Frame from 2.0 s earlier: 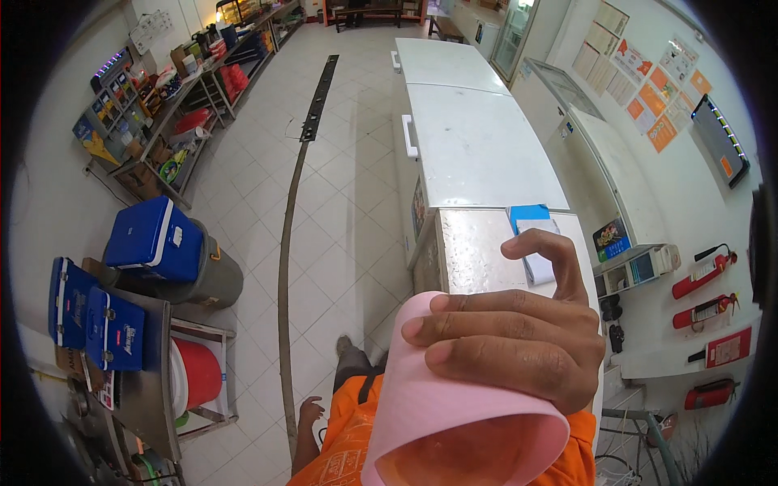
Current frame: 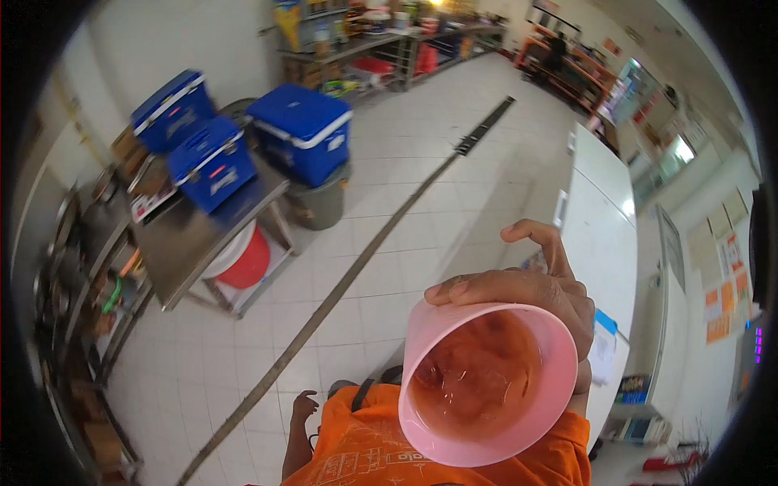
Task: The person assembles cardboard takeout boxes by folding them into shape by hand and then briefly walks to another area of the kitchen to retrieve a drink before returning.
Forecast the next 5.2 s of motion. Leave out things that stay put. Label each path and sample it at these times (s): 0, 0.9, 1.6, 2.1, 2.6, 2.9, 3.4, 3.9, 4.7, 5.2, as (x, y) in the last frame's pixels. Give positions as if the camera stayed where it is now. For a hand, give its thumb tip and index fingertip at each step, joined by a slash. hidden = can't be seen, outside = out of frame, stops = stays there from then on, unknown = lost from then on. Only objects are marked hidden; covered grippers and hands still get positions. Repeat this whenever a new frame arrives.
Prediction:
left hand: (317, 402)/(317, 391) (308, 484)/(300, 480) (281, 476)/(278, 475) outside outside outside unknown

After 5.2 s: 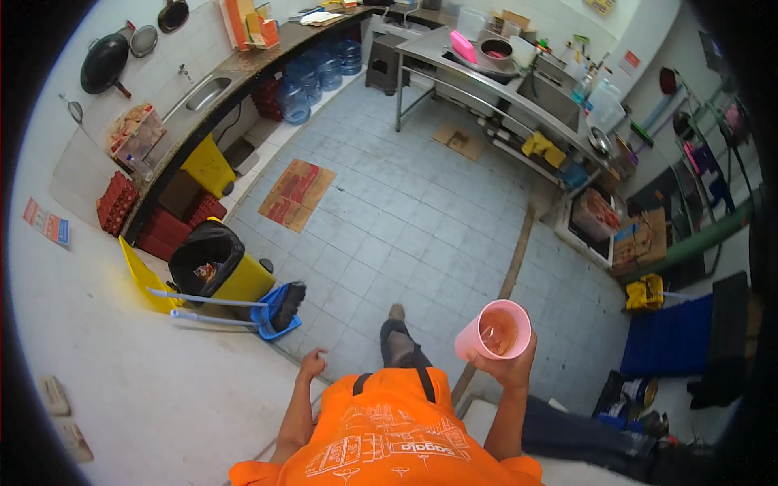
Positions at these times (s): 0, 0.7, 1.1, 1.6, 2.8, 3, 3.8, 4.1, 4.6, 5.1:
pink plastic cup: (495, 332) (376, 97) (361, 35) (335, 15) (345, 12) (376, 10) (436, 9) stops
dark brown plastic stool: (384, 63) (384, 63) (384, 63) (384, 63) (384, 63) (384, 63) (384, 63) (384, 63) (401, 63) (418, 73)
left hand: (325, 358)/(327, 349) (330, 299)/(332, 300) (297, 151)/(299, 145) (307, 159)/(311, 162) (292, 112)/(291, 113) (296, 104)/(297, 105) (324, 60)/(328, 62) (331, 61)/(335, 62) (349, 68)/(350, 69) (346, 75)/(346, 78)
right hand: (469, 346)/(492, 311) (367, 131)/(376, 110) (362, 65)/(372, 57) (335, 33)/(339, 27) (347, 27)/(355, 23) (383, 23)/(392, 21) (444, 20)/(453, 20) (440, 31)/(443, 34) (392, 50)/(397, 48) (407, 63)/(409, 59)

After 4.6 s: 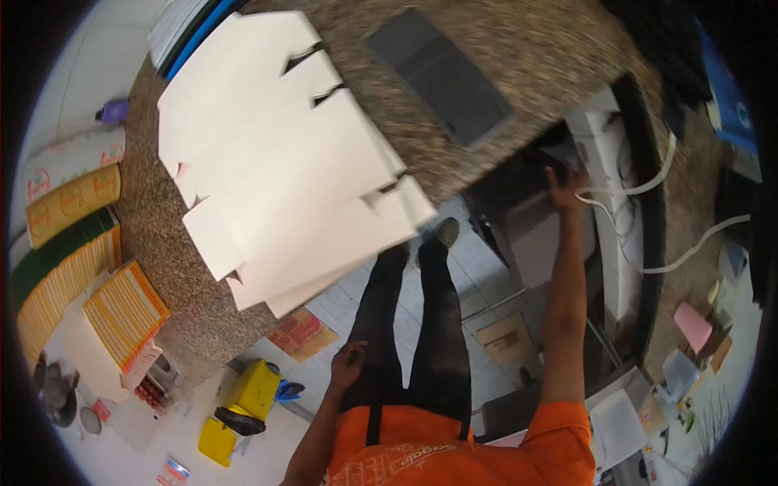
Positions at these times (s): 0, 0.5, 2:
dark brown plastic stool: (535, 228) (532, 302) hidden
left hand: (361, 348)/(364, 340) (355, 340)/(354, 334) (401, 310)/(397, 307)
right hand: (549, 169)/(570, 159) (547, 230)/(562, 214) (480, 151)/(478, 122)

